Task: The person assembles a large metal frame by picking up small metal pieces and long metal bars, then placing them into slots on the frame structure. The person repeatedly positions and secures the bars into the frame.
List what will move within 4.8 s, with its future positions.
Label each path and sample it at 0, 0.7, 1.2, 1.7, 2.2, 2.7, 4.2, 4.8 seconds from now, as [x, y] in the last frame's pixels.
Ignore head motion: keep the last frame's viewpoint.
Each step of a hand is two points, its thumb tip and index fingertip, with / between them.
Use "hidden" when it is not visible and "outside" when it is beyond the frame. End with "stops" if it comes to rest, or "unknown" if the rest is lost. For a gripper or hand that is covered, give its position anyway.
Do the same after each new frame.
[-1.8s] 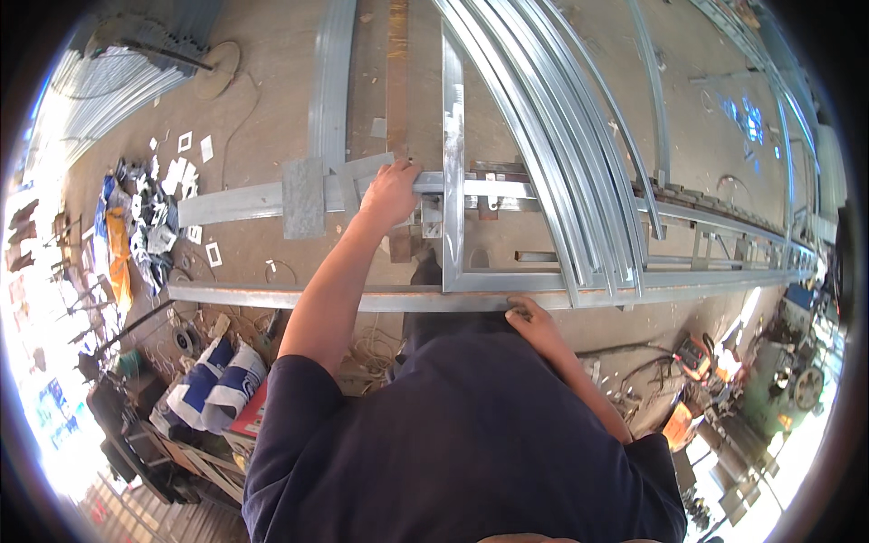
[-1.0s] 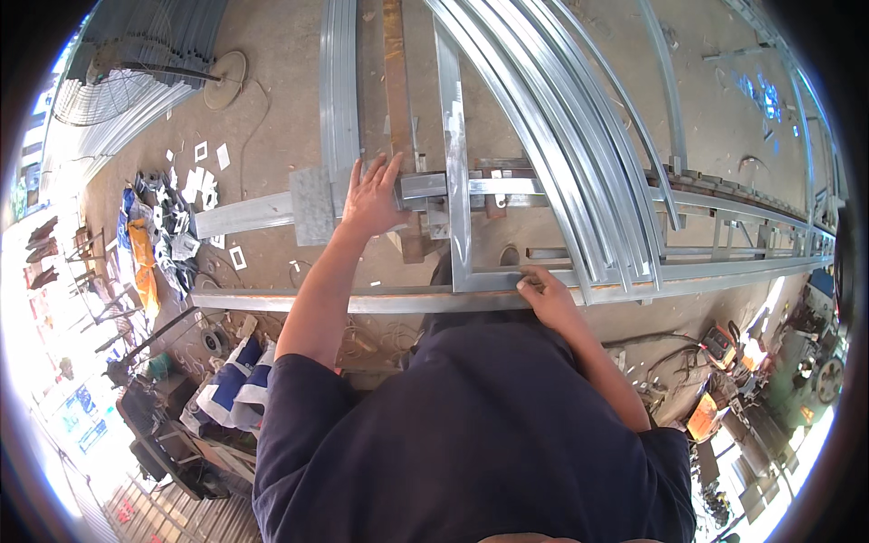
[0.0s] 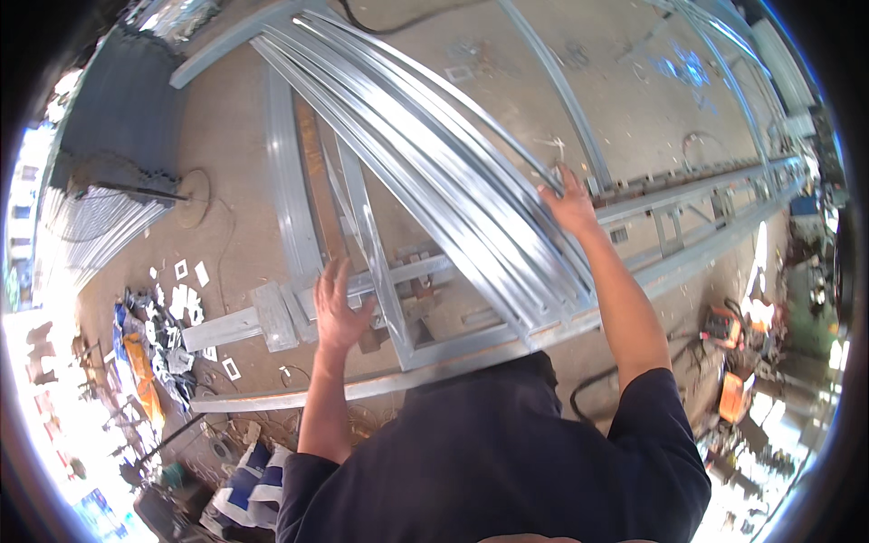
long galvanized square bar: [475, 109] [474, 105] [539, 117] [742, 157] [790, 183] [774, 135] [747, 93] [747, 93]
long galvanized square bar: hidden hidden [524, 119] [700, 116] [763, 163] [770, 137] [766, 107] [733, 93]
long galvanized square bar: hidden hidden [555, 114] [757, 150] [799, 189] [790, 144] [747, 113] [752, 102]
left hand: [371, 301]/[349, 261] [516, 257]/[483, 237] [528, 155]/[527, 152] [699, 214]/[686, 197] [747, 222]/[742, 215] [756, 185]/[751, 183] [747, 148]/[737, 145] [745, 134]/[734, 131]
right hand: [539, 191]/[560, 167] [504, 196]/[487, 185] [568, 223]/[557, 204] [710, 286]/[707, 278] [757, 270]/[756, 267] [762, 185]/[762, 179] [762, 174]/[755, 174] [725, 115]/[721, 118]

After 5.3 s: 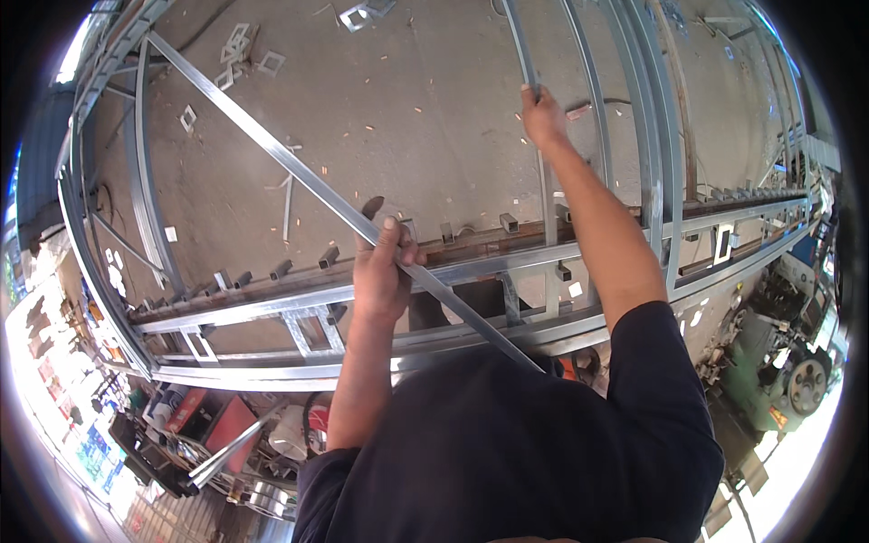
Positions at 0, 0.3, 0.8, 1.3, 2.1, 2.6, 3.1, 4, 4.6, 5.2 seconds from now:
long galvanized square bar: [527, 68] [537, 65] [493, 37] stops
long galvanized square bar: [310, 179] [273, 208] [211, 179] [424, 13] [464, 74] [456, 31] stops
long galvanized square bar: hidden hidden hidden hidden hidden hidden hidden hidden [103, 306] [97, 276]
long galvanized square bar: hidden hidden hidden hidden hidden hidden hidden hidden [103, 308] [97, 279]
left hand: [390, 221]/[380, 203] [364, 240]/[354, 218] [343, 212]/[328, 184] [383, 306]/[359, 275] [365, 352]/[345, 330] [373, 376]/[355, 358] [312, 412]/[306, 397] [220, 421]/[224, 415] [118, 325]/[128, 314] [124, 312]/[132, 304]
right hand: [523, 84]/[529, 92] [535, 83]/[548, 81] [453, 317]/[458, 284] [466, 117]/[474, 113] [471, 95]/[493, 83] [493, 103]/[506, 79] [253, 306]/[250, 278] [152, 347]/[151, 324] [157, 365]/[158, 342] [206, 376]/[220, 366]

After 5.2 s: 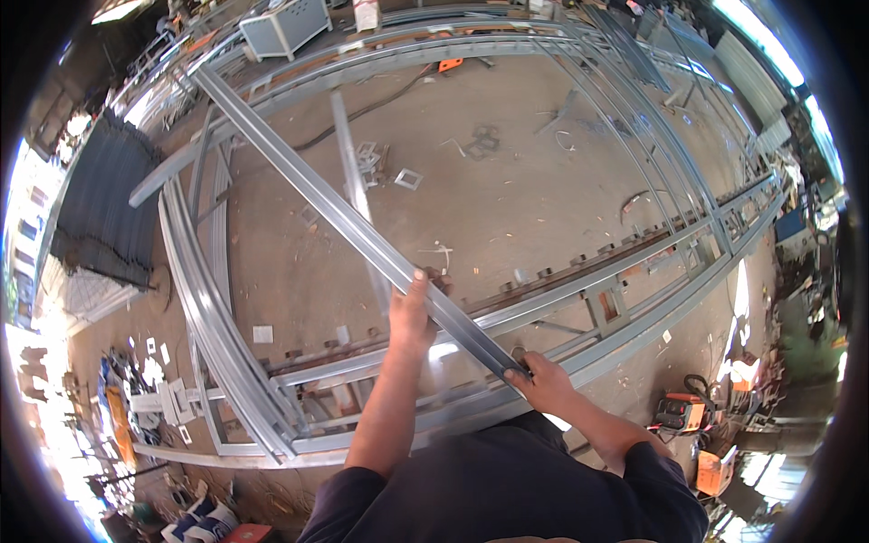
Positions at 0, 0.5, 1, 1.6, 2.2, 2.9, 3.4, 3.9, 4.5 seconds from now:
long galvanized square bar: [354, 223] [604, 141] [597, 126] [592, 130] [622, 178] [613, 138] stops
long galvanized square bar: [349, 228] [584, 137] [553, 136] [526, 133] [539, 178] [566, 123] [602, 114] [591, 119] [604, 123]
long galvanized square bar: [344, 233] [491, 162] [481, 170] [472, 168] [506, 200] [523, 150] [494, 149] [476, 162] [488, 180]
left hand: [417, 271]/[421, 271] [545, 249]/[532, 249] [530, 239]/[518, 240] [520, 241]/[510, 242] [522, 236]/[512, 237] [544, 212]/[538, 221] [529, 221]/[526, 226] [514, 235]/[511, 241] [513, 225]/[510, 231]
right hand: [509, 377]/[522, 365] [616, 240]/[615, 234] [606, 199]/[608, 186] [607, 193]/[602, 195] [614, 193]/[614, 192] [585, 293]/[582, 287] [591, 197]/[594, 197] [586, 182]/[589, 179] [579, 207]/[581, 191]

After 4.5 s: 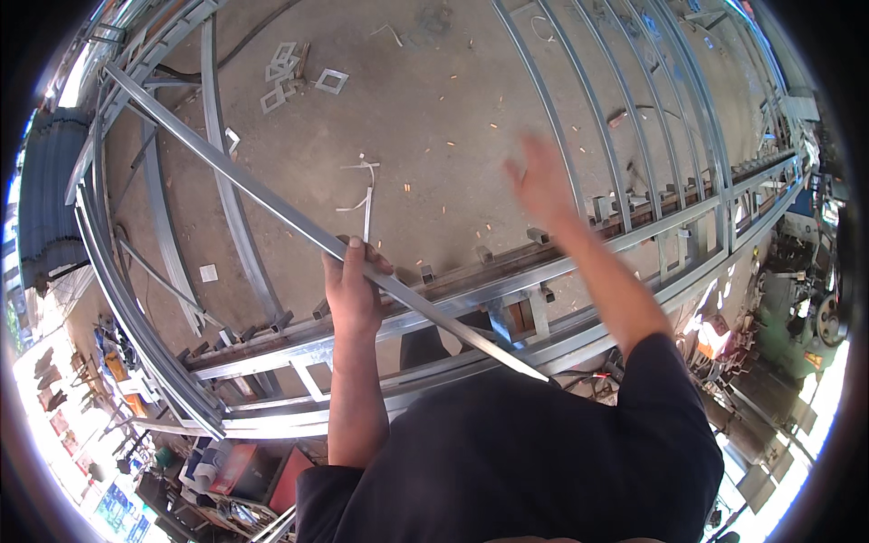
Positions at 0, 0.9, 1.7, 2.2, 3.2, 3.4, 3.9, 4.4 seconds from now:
long galvanized square bar: [278, 206] [476, 74] [443, 58] stops
long galvanized square bar: hidden hidden hidden hidden [148, 326] [153, 301] [280, 117] [382, 81]
long galvanized square bar: hidden hidden hidden hidden [134, 395] [134, 392] [126, 300] [190, 208]
left hand: [357, 237]/[358, 240] [392, 301]/[368, 281] [398, 296]/[369, 274] [218, 392]/[191, 400] [233, 413]/[238, 404] [242, 418]/[241, 414] [270, 397]/[267, 393] [310, 372]/[306, 371]
right hand: [508, 168]/[519, 139] [481, 121]/[500, 106] [475, 152]/[492, 120] [369, 358]/[369, 336] [201, 362]/[214, 350] [232, 354]/[245, 337] [363, 253]/[373, 235] [417, 182]/[423, 172]

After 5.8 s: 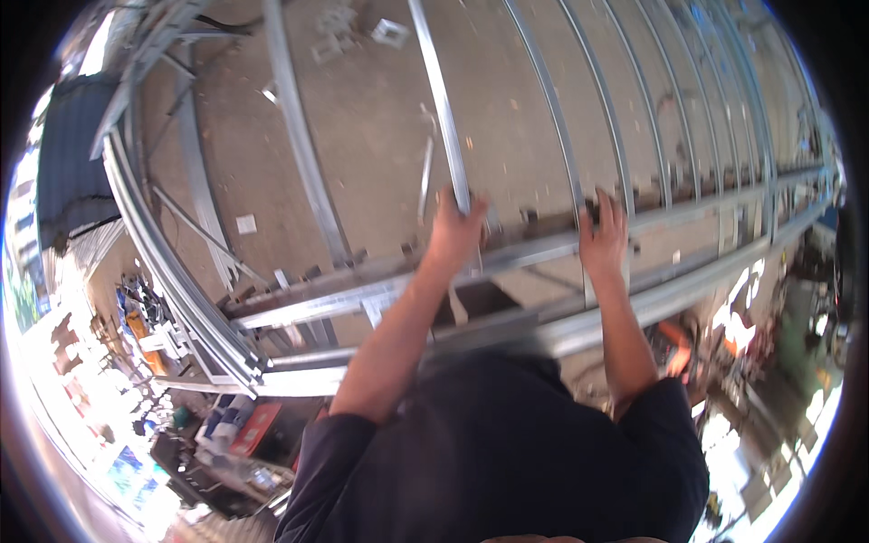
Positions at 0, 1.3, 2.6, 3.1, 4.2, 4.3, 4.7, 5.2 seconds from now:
long galvanized square bar: [441, 102] [439, 56] stops
long galvanized square bar: hidden hidden [257, 133] [369, 76] [408, 115] [436, 113] [465, 130] [437, 150]
long galvanized square bar: hidden hidden [160, 265] [236, 165] [317, 141] [339, 147] [349, 161] [346, 175]
left hand: [480, 195]/[467, 198] [251, 343]/[235, 351] [277, 346]/[275, 341] [309, 276]/[303, 268] [379, 239]/[348, 209] [387, 232]/[356, 203] [394, 221]/[368, 197] [384, 222]/[367, 206]
right hand: [583, 211]/[599, 185] [459, 258]/[464, 234] [354, 270]/[378, 236] [416, 203]/[440, 176] [434, 197]/[454, 168] [448, 178]/[467, 152] [474, 167]/[491, 154] [444, 180]/[462, 161]

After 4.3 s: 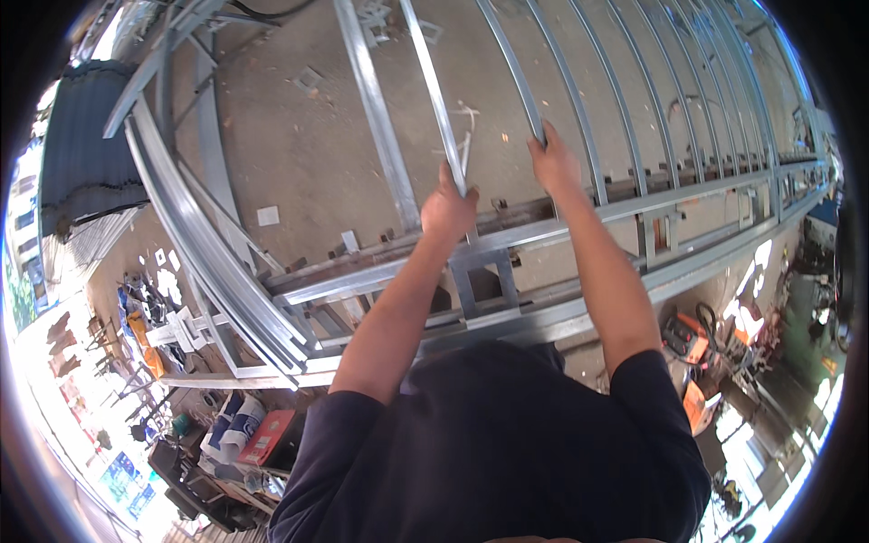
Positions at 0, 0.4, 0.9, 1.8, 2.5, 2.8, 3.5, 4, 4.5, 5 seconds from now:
long galvanized square bar: [521, 84] [542, 103] [521, 117] [442, 52] stops
long galvanized square bar: [437, 102] [445, 116] [443, 128] [356, 148] [389, 75] [389, 75] [389, 75] [389, 75] [389, 75] hidden
long galvanized square bar: hidden hidden hidden hidden [226, 242] [206, 242] [334, 94] [376, 93] [369, 93] [395, 104]
long galvanized square bar: hidden hidden hidden hidden hidden [200, 254] [204, 198] [263, 155] [288, 132] [310, 141]
left hand: [471, 193]/[434, 166] [479, 181]/[446, 162] [469, 182]/[445, 171] [401, 227]/[378, 206] [290, 349]/[284, 340] [260, 312]/[275, 303] [283, 292]/[285, 297] [319, 260]/[318, 264] [338, 227]/[336, 234] [344, 215]/[337, 221]
right hand: [527, 144]/[540, 123] [546, 138]/[556, 129] [523, 145]/[534, 132] [481, 179]/[490, 154] [266, 299]/[276, 263] [251, 290]/[257, 274] [370, 191]/[392, 161] [395, 181]/[413, 155] [391, 175]/[405, 145] [408, 166]/[423, 139]

